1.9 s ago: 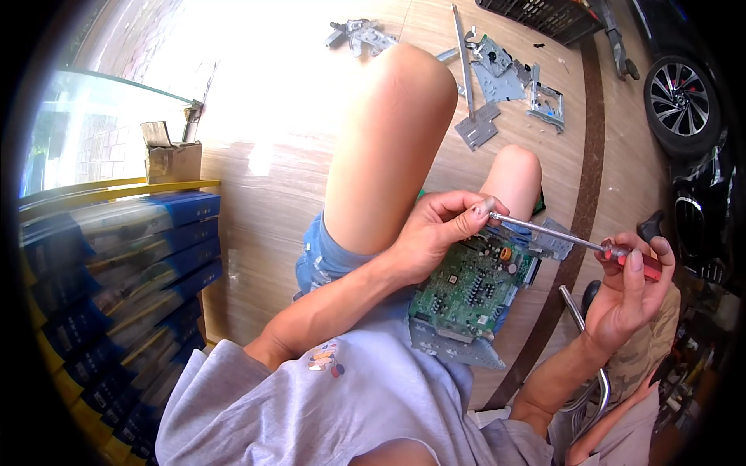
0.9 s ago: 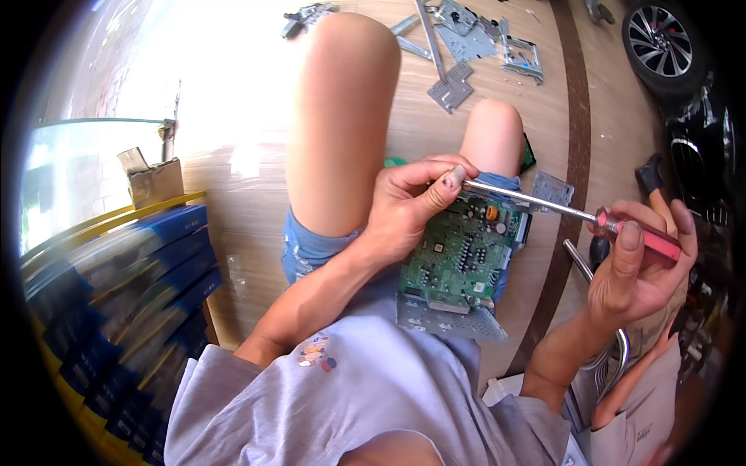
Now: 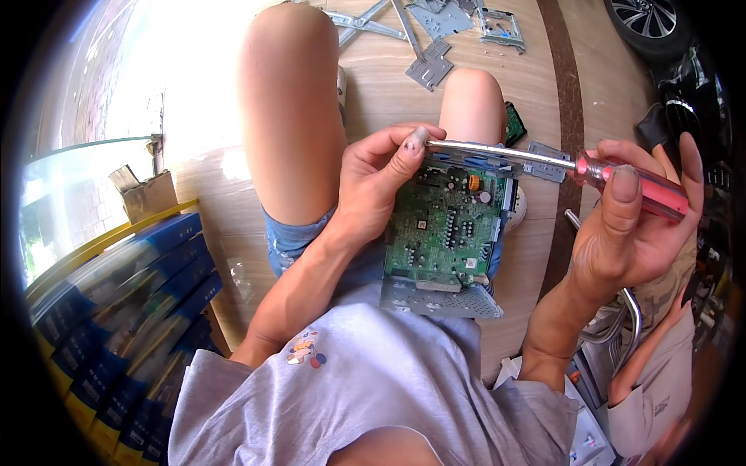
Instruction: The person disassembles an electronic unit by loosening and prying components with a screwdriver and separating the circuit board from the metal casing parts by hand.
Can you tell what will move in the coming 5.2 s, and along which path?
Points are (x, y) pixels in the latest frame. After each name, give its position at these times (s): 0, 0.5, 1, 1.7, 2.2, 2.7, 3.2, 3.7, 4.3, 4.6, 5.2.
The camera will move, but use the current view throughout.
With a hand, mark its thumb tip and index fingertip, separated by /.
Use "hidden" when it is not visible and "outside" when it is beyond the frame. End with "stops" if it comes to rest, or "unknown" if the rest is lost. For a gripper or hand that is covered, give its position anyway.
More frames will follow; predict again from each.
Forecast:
red-handled screwdriver: (564, 164) (566, 162) (593, 175) (568, 192) (550, 179) (543, 176) (537, 173) (529, 172) (517, 170) (513, 172) (519, 168)
green circuit board in metal chassis: (446, 230) (445, 228) (442, 227) (441, 227) (436, 224) hidden hidden hidden (431, 225) stops
left hand: (419, 140)/(438, 139) (415, 140)/(436, 140) (398, 134)/(432, 132) (418, 144)/(424, 110) (416, 143)/(422, 109) unknown
right hand: (625, 169)/(675, 136) (627, 164)/(675, 137) (659, 190)/(697, 160) (597, 190)/(650, 165) (570, 173)/(625, 141) (558, 174)/(611, 135) (551, 169)/(601, 131) (538, 168)/(586, 132) (541, 178)/(560, 133) (526, 178)/(555, 124) (544, 166)/(559, 126)

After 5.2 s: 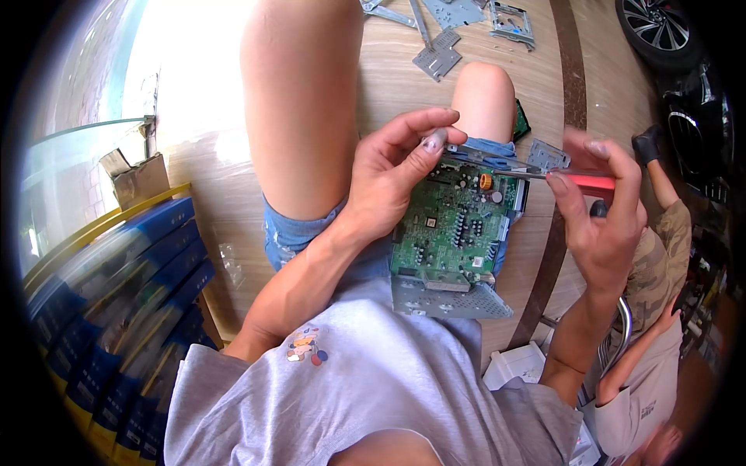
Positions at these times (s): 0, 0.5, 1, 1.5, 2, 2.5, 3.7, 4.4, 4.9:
right hand: (570, 177)/(590, 141) (558, 186)/(580, 149) (565, 184)/(586, 148) (560, 187)/(577, 153) (560, 190)/(577, 153) (572, 172)/(582, 139) (560, 194)/(571, 155) (553, 190)/(567, 153) (566, 184)/(573, 149)

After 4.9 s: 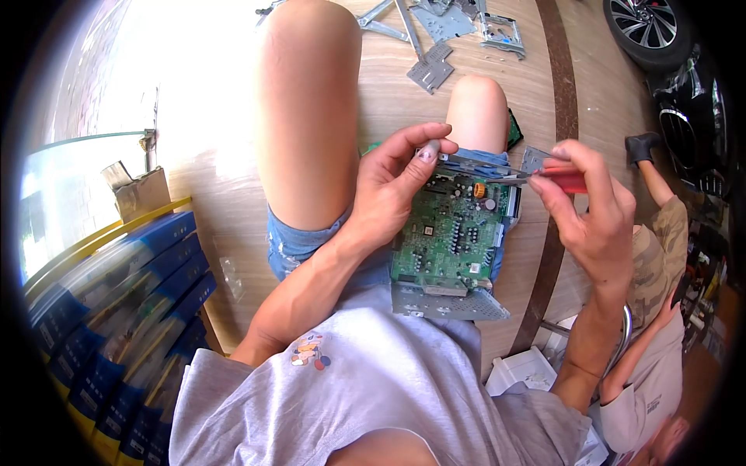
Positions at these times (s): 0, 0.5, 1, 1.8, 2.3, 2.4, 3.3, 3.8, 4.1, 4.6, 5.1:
red-handled screwdriver: (527, 179) (522, 181) (528, 180) (529, 178) (667, 245) (679, 259) (594, 238) (638, 302) (725, 303) (526, 205) (470, 208)
green circuit board in metal chassis: (450, 234) (451, 235) (452, 234) (456, 233) (467, 237) (463, 237) (463, 240) (511, 223) (624, 55) (591, 9) hidden
left hand: (435, 151)/(444, 131) (436, 153)/(446, 131) (438, 153)/(448, 132) (441, 152)/(449, 133) (437, 148)/(440, 126) (432, 148)/(435, 131) (456, 206)/(459, 196) (510, 175)/(511, 161) outside/(619, 2) outside unknown
right hand: (553, 187)/(557, 154) (536, 195)/(544, 160) (546, 183)/(565, 142) (544, 183)/(557, 168) (665, 247)/(691, 220) (687, 268)/(707, 246) (605, 251)/(607, 251) (641, 307)/(644, 308) (723, 303)/(725, 303) (529, 172)/(526, 171) (478, 192)/(484, 188)

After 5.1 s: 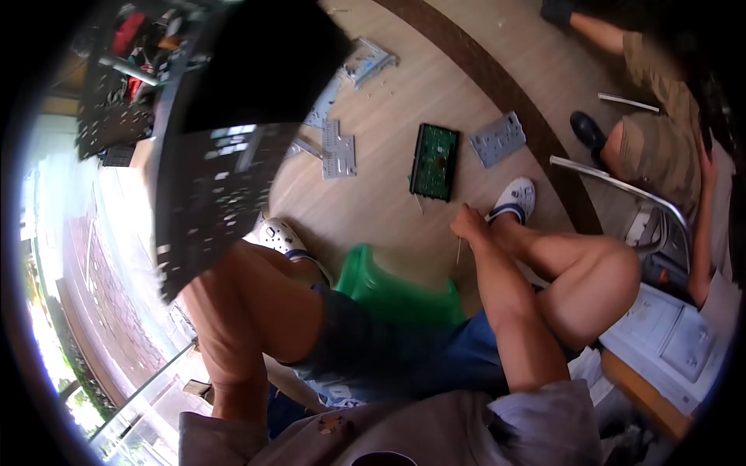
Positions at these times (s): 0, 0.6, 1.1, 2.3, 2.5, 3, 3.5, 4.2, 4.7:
green circuit board in metal chassis: hidden hidden (269, 119) (207, 140) (212, 137) (154, 155) (167, 146) (268, 84) (271, 89)
right hand: (457, 223)/(461, 211) (458, 208)/(462, 206) (487, 162)/(498, 163) (332, 54)/(374, 46) (330, 49)/(371, 43) (490, 146)/(511, 156) (483, 138)/(508, 156) (475, 135)/(502, 149) (462, 117)/(492, 133)

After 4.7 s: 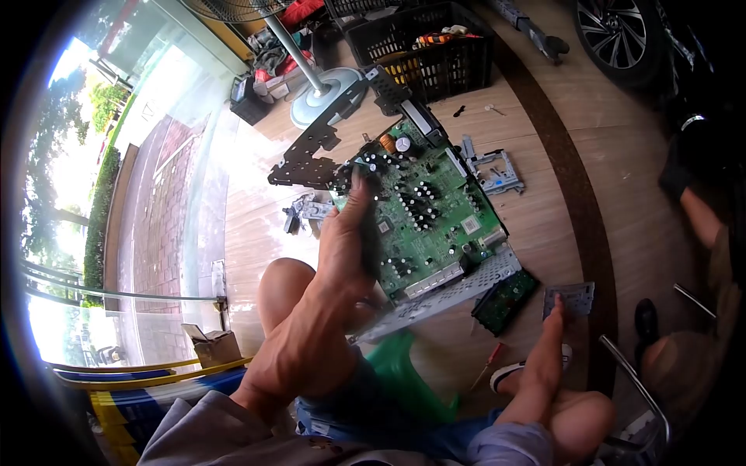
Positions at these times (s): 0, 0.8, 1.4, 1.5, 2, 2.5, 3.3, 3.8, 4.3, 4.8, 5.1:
green circuit board in metal chassis: (414, 212) hidden hidden hidden (431, 242) (394, 236) (411, 228) (418, 230) (409, 230) stops
perforated metal cover plate: (569, 301) (571, 303) (575, 297) (574, 297) (585, 326) (724, 285) (710, 294) (713, 291) (709, 287) (713, 299) (709, 308)
right hand: (549, 268)/(566, 293) (562, 300)/(572, 321) (558, 284)/(580, 307) (558, 286)/(578, 306) (602, 318)/(603, 319) (728, 298)/(733, 264) unknown

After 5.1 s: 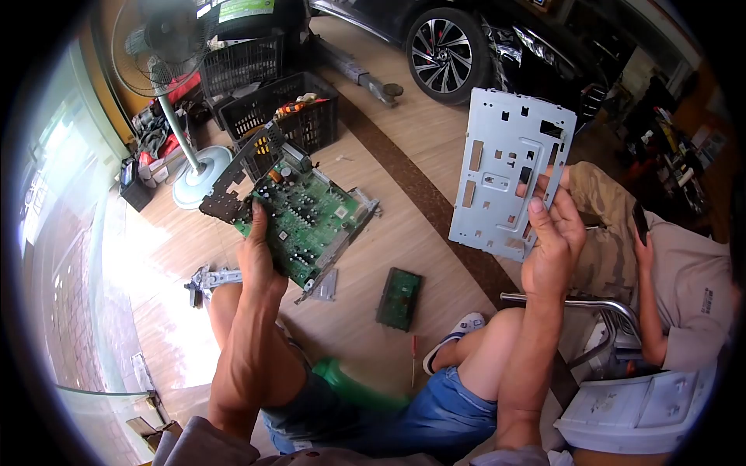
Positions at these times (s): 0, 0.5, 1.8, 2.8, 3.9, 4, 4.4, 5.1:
green circuit board in metal chassis: (301, 216) (302, 218) (299, 215) (302, 216) (291, 213) (289, 216) (273, 242) (387, 372)
perforated metal cover plate: (512, 174) (508, 177) (490, 169) (502, 173) (495, 199) (503, 210) (533, 325) (512, 349)
left hand: (257, 202)/(278, 201) (259, 202)/(281, 199) (256, 204)/(275, 204) (255, 204)/(276, 199) (247, 213)/(259, 208) (240, 216)/(252, 211) (226, 253)/(233, 239) (344, 370)/(353, 352)
right hand: (537, 199)/(538, 174) (534, 202)/(536, 174) (520, 216)/(529, 196) (528, 211)/(533, 184) (531, 202)/(521, 181) (540, 207)/(525, 186) (565, 324)/(555, 282) (554, 346)/(539, 315)

